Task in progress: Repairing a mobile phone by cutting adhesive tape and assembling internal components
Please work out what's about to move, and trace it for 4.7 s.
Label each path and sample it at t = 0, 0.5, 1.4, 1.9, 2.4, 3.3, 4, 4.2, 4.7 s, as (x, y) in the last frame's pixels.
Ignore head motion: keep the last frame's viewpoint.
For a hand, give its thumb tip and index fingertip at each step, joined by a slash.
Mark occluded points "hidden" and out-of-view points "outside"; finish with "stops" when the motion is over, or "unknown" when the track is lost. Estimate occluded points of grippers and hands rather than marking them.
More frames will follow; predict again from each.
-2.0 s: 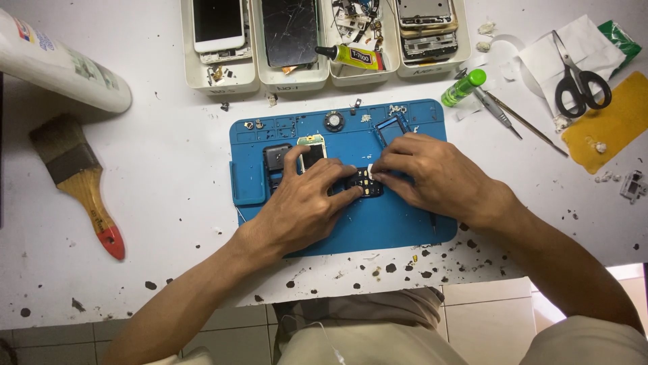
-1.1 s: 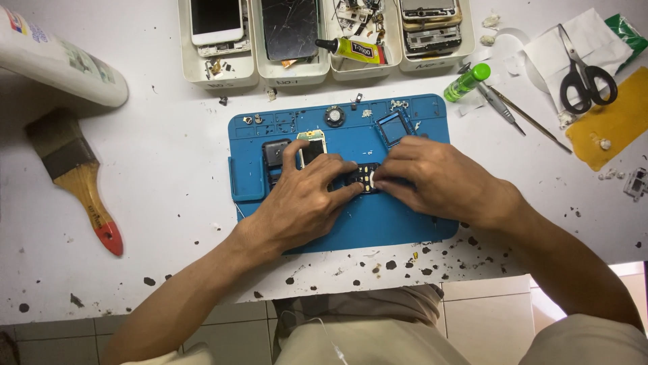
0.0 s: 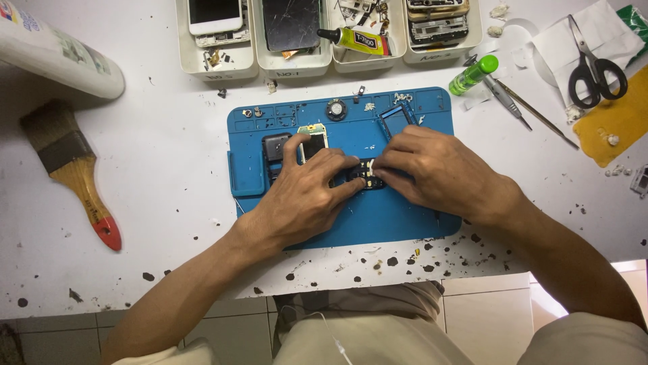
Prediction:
small white tissue wad: (371, 167) (371, 172) (373, 177) (371, 177) (371, 182) (376, 183) (377, 180) (375, 160) (373, 162)
right hand: (375, 170)/(378, 167) (376, 173)/(378, 172) (378, 181)/(378, 178) (376, 176)/(379, 173) (377, 185)/(377, 182) (383, 186)/(380, 184) (380, 182)/(380, 179) (379, 161)/(379, 159) (377, 164)/(380, 160)

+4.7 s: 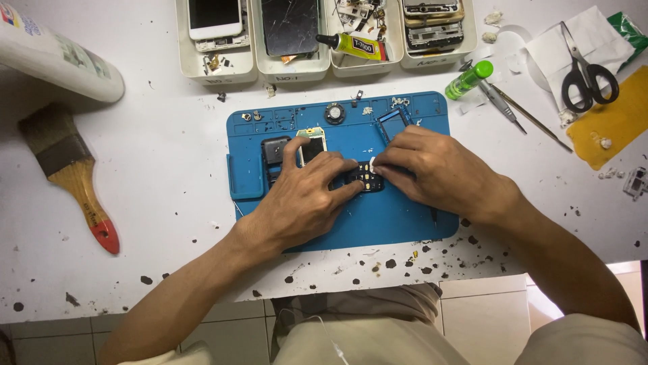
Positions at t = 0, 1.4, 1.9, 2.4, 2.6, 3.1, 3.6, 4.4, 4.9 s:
small white tissue wad: (372, 165) (371, 168) (361, 166) (363, 165) (373, 167) (367, 167) (361, 166) (373, 183) (372, 186)
right hand: (376, 167)/(378, 164) (375, 170)/(377, 167) (367, 169)/(368, 167) (367, 168)/(369, 168) (378, 167)/(381, 166) (372, 169)/(374, 168) (366, 169)/(369, 168) (376, 187)/(376, 184) (376, 188)/(376, 184)

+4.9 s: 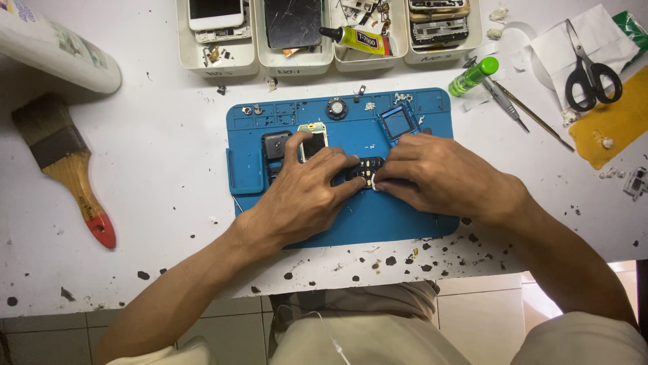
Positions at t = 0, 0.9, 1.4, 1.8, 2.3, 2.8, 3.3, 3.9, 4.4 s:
small white tissue wad: (374, 181) (377, 160) (376, 167) (374, 168) (373, 177) (366, 160) (375, 161) (364, 161) (373, 164)
right hand: (378, 184)/(378, 180) (381, 163)/(383, 159) (379, 169)/(382, 166) (377, 170)/(380, 168) (377, 178)/(379, 175) (372, 162)/(373, 160) (380, 162)/(381, 158) (371, 163)/(372, 161) (377, 165)/(380, 164)

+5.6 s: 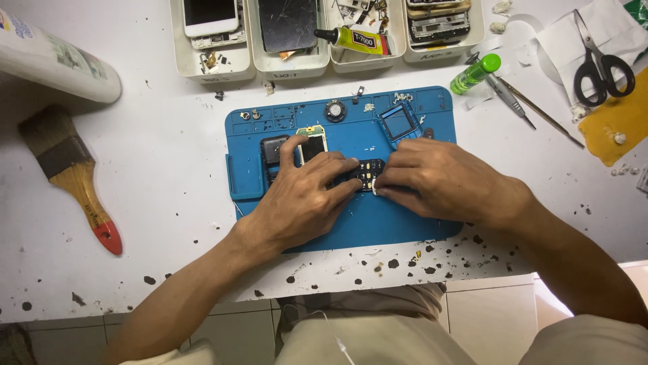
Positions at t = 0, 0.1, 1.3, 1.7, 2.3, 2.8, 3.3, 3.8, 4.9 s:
black phone keypad: (367, 175) (367, 176) (366, 175) (366, 174) (367, 175) (366, 174) (366, 174) (367, 174) (369, 189)
small white tissue wad: (375, 187) (374, 174) (370, 187) (365, 188) (375, 187) (367, 187) (376, 184) (374, 174) (395, 201)
left hand: (349, 189)/(358, 187) (350, 190)/(358, 186) (352, 188)/(357, 186) (352, 188)/(357, 186) (350, 188)/(357, 186) (350, 188)/(357, 186) (351, 188)/(357, 186) (350, 187)/(356, 185) (352, 194)/(372, 176)
right hand: (378, 188)/(378, 184) (380, 175)/(382, 173) (374, 193)/(376, 189) (367, 192)/(370, 189) (378, 191)/(380, 188) (371, 191)/(373, 189) (381, 184)/(383, 181) (380, 174)/(384, 173) (388, 175)/(379, 157)

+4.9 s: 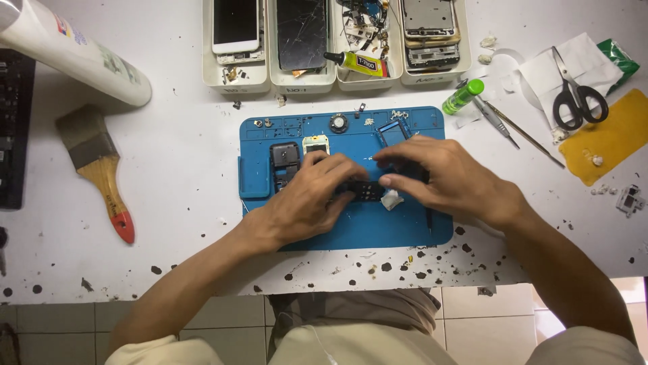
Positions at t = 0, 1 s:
black phone keypad: (366, 191) (364, 167)
left hand: (350, 195)/(368, 179) (348, 181)/(345, 152)
right hand: (383, 177)/(375, 161) (386, 177)/(387, 156)

